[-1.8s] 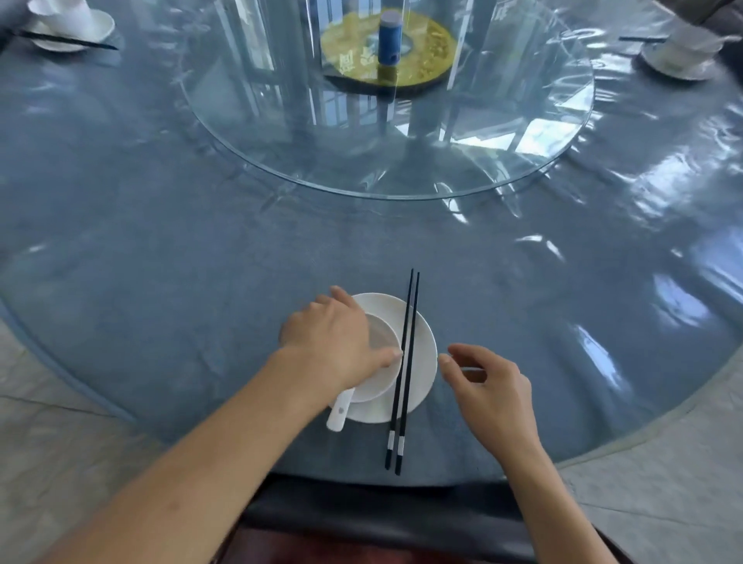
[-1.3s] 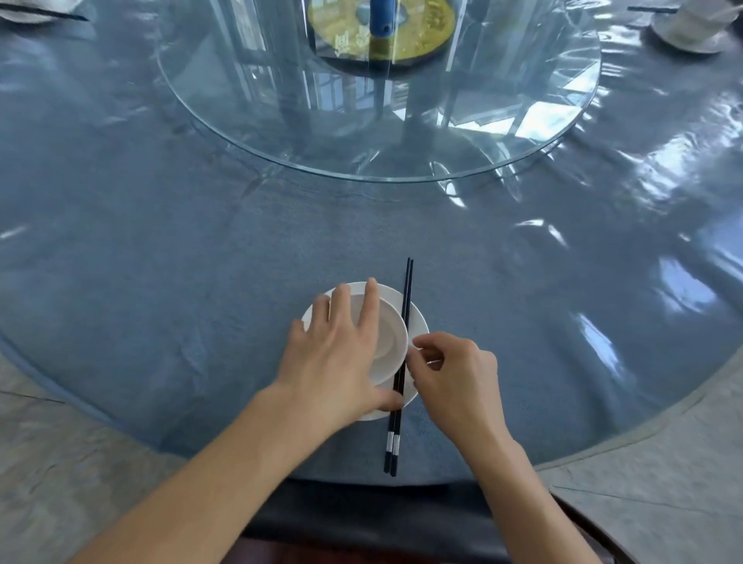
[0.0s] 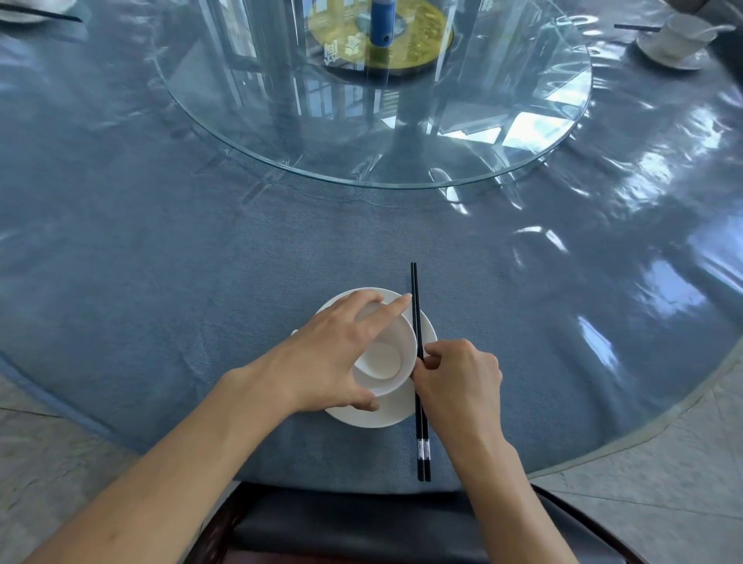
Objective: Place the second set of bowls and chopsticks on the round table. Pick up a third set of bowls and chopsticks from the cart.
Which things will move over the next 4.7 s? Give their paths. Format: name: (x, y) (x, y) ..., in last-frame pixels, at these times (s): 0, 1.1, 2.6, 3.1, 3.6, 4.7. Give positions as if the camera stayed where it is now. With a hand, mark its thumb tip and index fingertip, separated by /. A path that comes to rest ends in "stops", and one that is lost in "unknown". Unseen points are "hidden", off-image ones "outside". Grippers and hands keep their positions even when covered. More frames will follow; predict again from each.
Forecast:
white bowl: (374, 347) (357, 348) stops
white ceramic spoon: (369, 359) (340, 355) (340, 355) (340, 355) (340, 355) hidden
pair of black chopsticks: (419, 370) (404, 370) stops
small white plate: (373, 358) (373, 358) (359, 360) stops
left hand: (382, 404)/(412, 291) (347, 305)/(331, 255) (290, 372)/(298, 363) (285, 375)/(293, 365) (261, 283)/(270, 289) outside
right hand: (423, 359)/(447, 379) (447, 341)/(446, 359) (424, 366)/(420, 369) (421, 368)/(417, 370) (470, 346)/(476, 341) outside

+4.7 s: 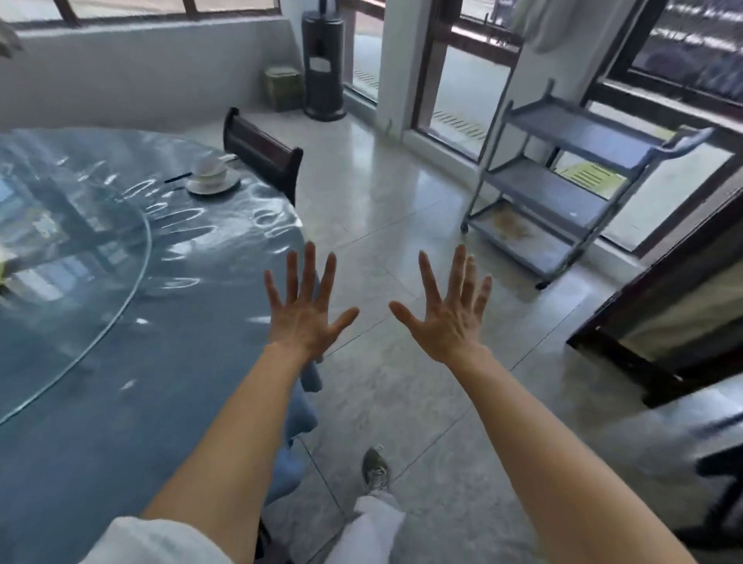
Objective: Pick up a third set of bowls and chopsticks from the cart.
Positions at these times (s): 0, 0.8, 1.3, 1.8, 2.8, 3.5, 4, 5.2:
white bowl: (209, 172) (209, 172) (209, 172) (209, 172) (207, 168) (210, 157) stops
white ceramic spoon: (221, 162) (221, 162) (221, 162) (216, 162) (206, 162) (212, 152) (211, 151) (210, 143)
pair of black chopsticks: (186, 176) (186, 176) (186, 176) (186, 176) (207, 165) (210, 167) (209, 161) (208, 155)
left hand: (357, 306)/(326, 253) (364, 152)/(340, 125) (314, 102)/(286, 88) (225, 127)/(198, 129) (214, 159)/(192, 178) (223, 159)/(179, 159) stops
right hand: (393, 302)/(428, 253) (391, 149)/(404, 123) (330, 97)/(334, 77) (241, 87)/(233, 81) (205, 163)/(205, 145) (207, 167)/(210, 155) (206, 166)/(209, 155) (206, 167)/(209, 165)

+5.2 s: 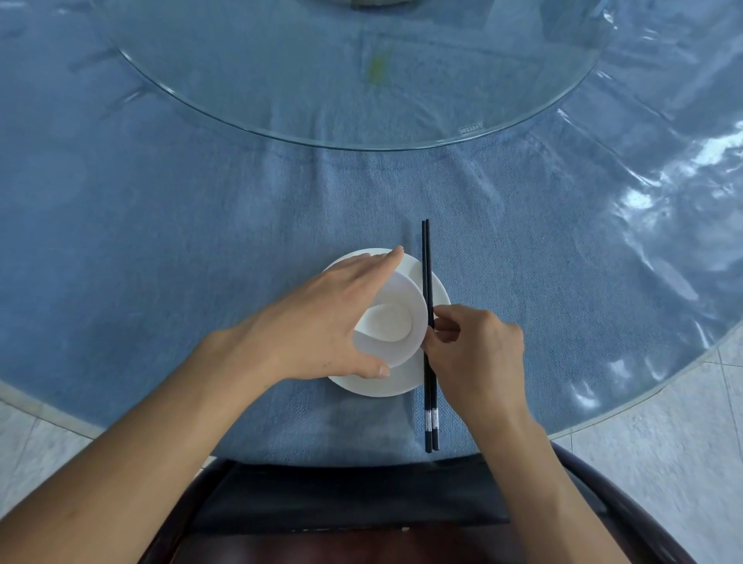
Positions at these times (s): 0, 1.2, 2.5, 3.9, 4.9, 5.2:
white bowl: (383, 317) (363, 316) stops
white ceramic spoon: (375, 321) (319, 320) stops
pair of black chopsticks: (430, 334) (442, 276) stops
small white plate: (380, 323) (378, 326) (357, 326) (356, 318) stops
left hand: (389, 367)/(402, 240) (303, 338)/(311, 329) (280, 334)/(288, 324) outside outside outside
right hand: (428, 324)/(441, 339) (447, 322)/(441, 316) (428, 319)/(424, 318) unknown

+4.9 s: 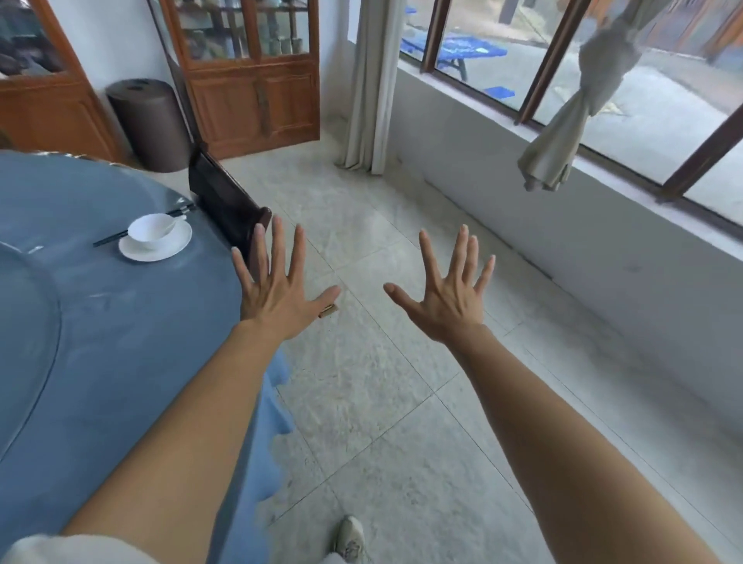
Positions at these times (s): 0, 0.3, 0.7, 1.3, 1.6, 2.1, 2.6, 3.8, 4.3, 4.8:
white bowl: (152, 231) (152, 231) (152, 231) (152, 231) (152, 231) (151, 225) (153, 219) (155, 200) (153, 183) (153, 183)
white ceramic spoon: (174, 222) (174, 222) (174, 222) hidden hidden hidden (154, 223) (159, 220) (158, 213) (158, 213)
pair of black chopsticks: (142, 227) (142, 227) (142, 227) (142, 227) (142, 227) (156, 230) (157, 233) stops
left hand: (336, 284)/(292, 227) (322, 219)/(280, 175) (281, 174)/(234, 154) (187, 195)/(137, 209) (166, 199)/(126, 229) (157, 208)/(122, 233) (178, 222)/(112, 225) (179, 220)/(115, 221) (134, 214)/(117, 234) (176, 252)/(180, 250)
right hand: (389, 284)/(427, 232) (377, 207)/(403, 169) (325, 139)/(333, 110) (208, 155)/(188, 132) (175, 172)/(164, 172) (155, 215)/(160, 209) (159, 221)/(159, 202) (156, 220)/(161, 207) (143, 211)/(149, 204) (153, 219)/(149, 215)

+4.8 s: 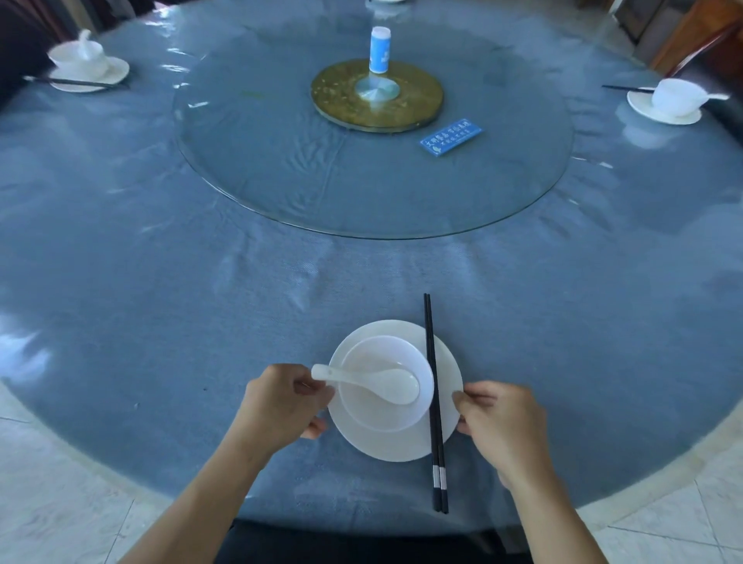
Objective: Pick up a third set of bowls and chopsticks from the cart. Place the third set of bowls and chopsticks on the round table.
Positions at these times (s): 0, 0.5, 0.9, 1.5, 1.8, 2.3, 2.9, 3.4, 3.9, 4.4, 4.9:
white bowl: (385, 383) (385, 383) (385, 383) (354, 383) (356, 381) (357, 382) (359, 381) (361, 379) (365, 375) stops
white ceramic spoon: (370, 380) (370, 380) (370, 380) (354, 385) (356, 384) (356, 384) (356, 386) (356, 385) (339, 380) (323, 375) (323, 375)
pair of black chopsticks: (434, 401) (434, 401) (434, 401) (420, 395) (410, 394) (411, 398) (410, 397) (409, 398) (439, 329) stops
small white plate: (394, 391) (382, 388) (369, 388) (371, 380) stops
left hand: (322, 390)/(324, 398) (303, 392)/(313, 401) (289, 387)/(297, 402) (380, 433)/(374, 323) (364, 431)/(379, 321) (362, 432)/(379, 326) (362, 433)/(379, 329) (363, 432)/(378, 326) (422, 376)/(388, 289) outside outside
right hand: (453, 399)/(443, 387) (442, 391)/(432, 378) (429, 392)/(421, 394) (413, 392)/(444, 414) (409, 391)/(430, 416) (408, 395)/(435, 420) (409, 390)/(428, 416) (409, 395)/(430, 423) (451, 364)/(470, 344) outside unknown

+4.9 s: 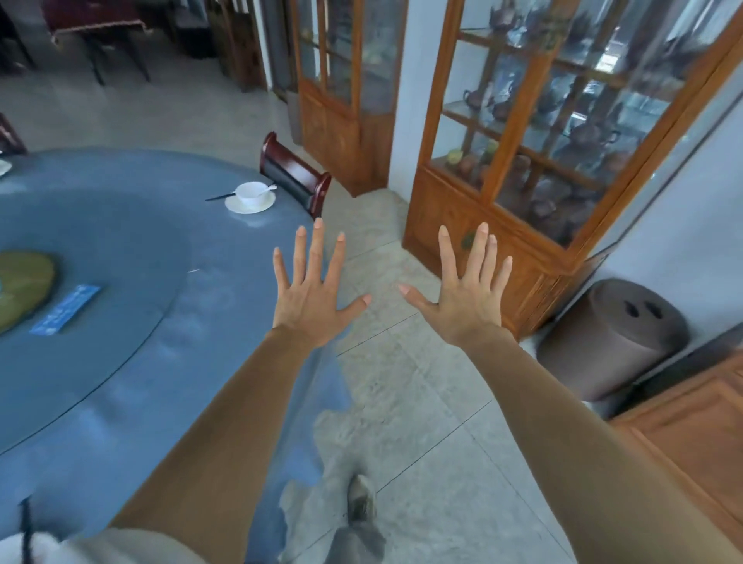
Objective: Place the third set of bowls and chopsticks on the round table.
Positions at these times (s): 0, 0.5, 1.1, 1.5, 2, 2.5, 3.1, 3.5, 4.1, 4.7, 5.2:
white ceramic spoon: (266, 190) (266, 190) (266, 190) (266, 190) (257, 198) (249, 205) (251, 203) (250, 204) (250, 211) stops
pair of black chopsticks: (226, 195) (226, 195) (226, 195) (226, 195) (226, 195) (250, 197) (250, 193) (250, 191) stops
left hand: (368, 295)/(336, 239) (390, 185)/(367, 146) (352, 137)/(321, 124) (284, 156)/(258, 169) (258, 177)/(225, 181) (256, 179)/(242, 198) (264, 184)/(228, 182) (263, 183)/(228, 180) (250, 183)/(234, 188) (268, 210)/(269, 210) (267, 212)/(266, 207)
right hand: (405, 282)/(450, 227) (426, 167)/(450, 134) (375, 117)/(380, 92) (306, 124)/(296, 97) (257, 167)/(242, 165) (250, 188)/(248, 189) (249, 188)/(254, 184) (248, 188)/(253, 186) (241, 180)/(250, 181) (245, 190)/(248, 184) (244, 191)/(245, 185)

